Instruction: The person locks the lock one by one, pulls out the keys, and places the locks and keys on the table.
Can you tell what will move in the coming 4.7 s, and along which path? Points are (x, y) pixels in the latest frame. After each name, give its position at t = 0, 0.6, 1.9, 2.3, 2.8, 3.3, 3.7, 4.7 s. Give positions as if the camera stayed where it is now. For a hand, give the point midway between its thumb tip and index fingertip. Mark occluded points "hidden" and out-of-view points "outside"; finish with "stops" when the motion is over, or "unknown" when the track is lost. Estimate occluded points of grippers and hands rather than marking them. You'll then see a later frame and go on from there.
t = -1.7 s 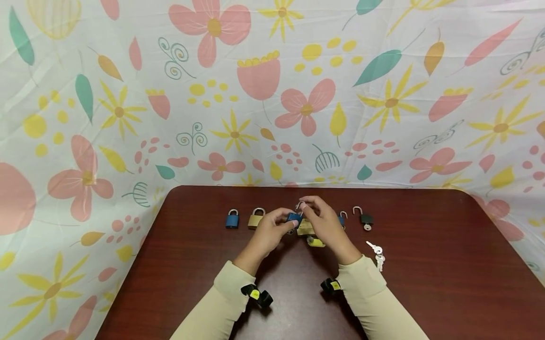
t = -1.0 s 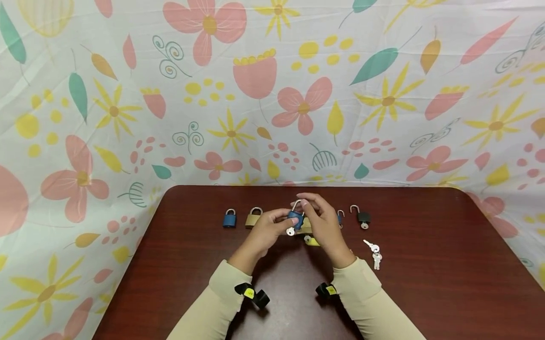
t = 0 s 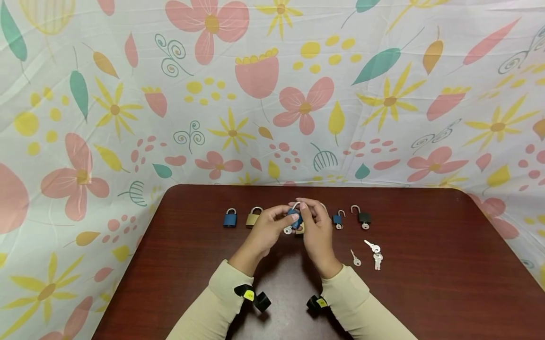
blue padlock: (294, 216) (293, 217) (284, 206) (282, 205) stops
small silver key: (288, 230) (288, 231) (288, 222) (288, 216) stops
left hand: (307, 215) (307, 216) (294, 206) (289, 202) stops
right hand: (309, 201) (307, 203) (296, 206) (298, 210) stops

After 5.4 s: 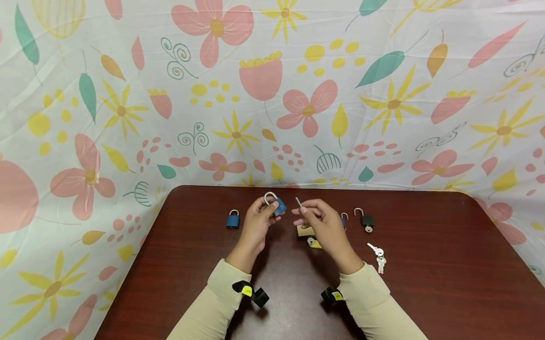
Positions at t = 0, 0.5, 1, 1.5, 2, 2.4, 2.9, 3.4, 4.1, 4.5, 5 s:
blue padlock: (278, 206) (283, 209) (284, 217) (285, 223) (285, 224) (286, 225) (287, 225) (293, 226) hidden hidden hidden
small silver key: (300, 204) (327, 207) (364, 222) (387, 238) (392, 253) stops
left hand: (286, 201) (291, 203) (292, 208) (294, 215) (292, 217) (293, 218) (292, 218) (307, 224) (312, 227) stops
right hand: (309, 207) (338, 209) (374, 221) (398, 239) (405, 256) (405, 257) (405, 257) (405, 257) (406, 257) (406, 258) (408, 246)

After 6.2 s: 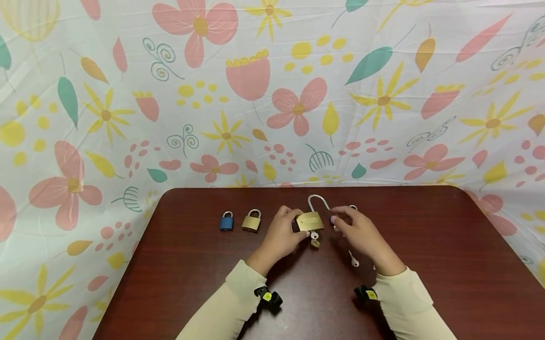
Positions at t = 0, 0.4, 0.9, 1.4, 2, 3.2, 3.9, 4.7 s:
large brass padlock: (310, 220) (310, 219) (309, 216) (305, 211) (299, 211) (299, 212) (307, 223) (311, 230)
key with yellow tag: (314, 240) (317, 238) (312, 236) (310, 233) (302, 232) (297, 234) (302, 247) (305, 252)
left hand: (315, 223) (316, 221) (314, 218) (312, 207) (310, 206) (312, 205) (323, 218) (332, 227)
right hand: (340, 214) (326, 206) (323, 205) (321, 200) (316, 201) (328, 190) (325, 187) (325, 194)

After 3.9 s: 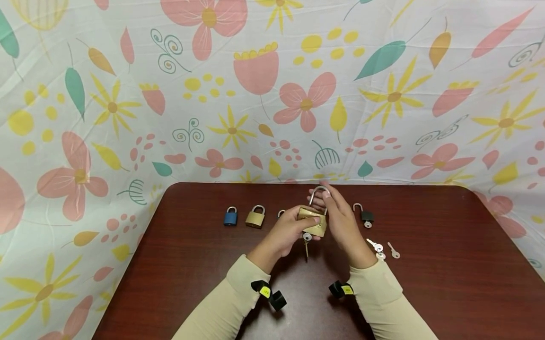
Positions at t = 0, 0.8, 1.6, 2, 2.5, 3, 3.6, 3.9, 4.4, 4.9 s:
large brass padlock: (313, 220) (316, 227) (316, 228) (315, 228) (315, 230) (313, 229) (313, 224) (304, 213) (293, 199) (289, 195)
key with yellow tag: (307, 245) (310, 250) (305, 250) (303, 250) (306, 253) (303, 250) (302, 247) (303, 235) (293, 224) (298, 224)
left hand: (329, 216) (337, 225) (337, 224) (335, 223) (336, 225) (335, 225) (333, 218) (320, 203) (306, 190) (299, 185)
right hand: (332, 185) (331, 192) (331, 193) (328, 195) (328, 197) (325, 199) (330, 187) (327, 189) (314, 198) (302, 213)

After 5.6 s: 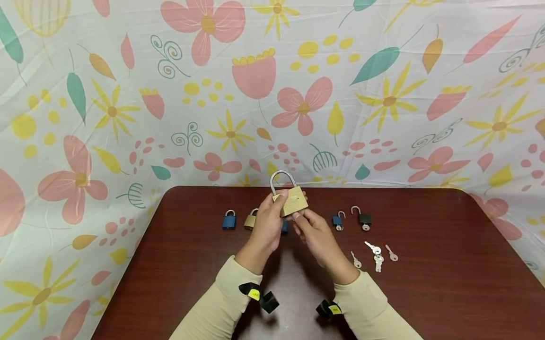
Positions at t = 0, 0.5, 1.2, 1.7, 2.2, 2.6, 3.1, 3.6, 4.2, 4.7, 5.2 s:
large brass padlock: (290, 200) (291, 201) (288, 200) (283, 198) (282, 200) (291, 207) (308, 220) (313, 223) (315, 227) stops
key with yellow tag: (296, 218) (296, 217) (294, 215) (292, 213) (309, 210) (335, 201) (362, 224) (389, 229) (402, 246) (404, 251) (402, 251)
left hand: (298, 189) (298, 190) (296, 190) (291, 187) (293, 191) (302, 202) (319, 214) (321, 219) stops
right hand: (301, 216) (300, 217) (299, 217) (297, 214) (315, 211) (341, 198) (366, 211) (397, 227) (412, 247) (413, 251) (412, 251)

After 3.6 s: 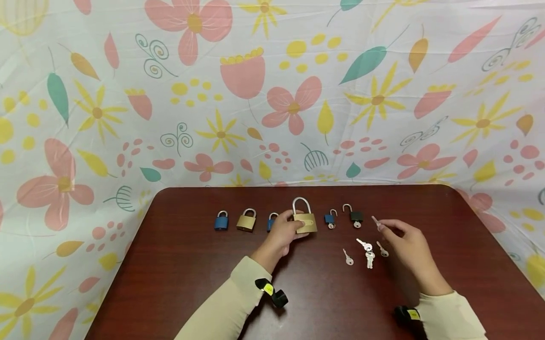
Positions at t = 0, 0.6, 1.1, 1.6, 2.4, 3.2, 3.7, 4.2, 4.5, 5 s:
key with yellow tag: (379, 226) (392, 242) (394, 247) (392, 247) (394, 249) (407, 258) stops
right hand: (387, 223) (402, 243) (403, 247) (402, 247) (402, 240) (355, 220) (339, 218) stops

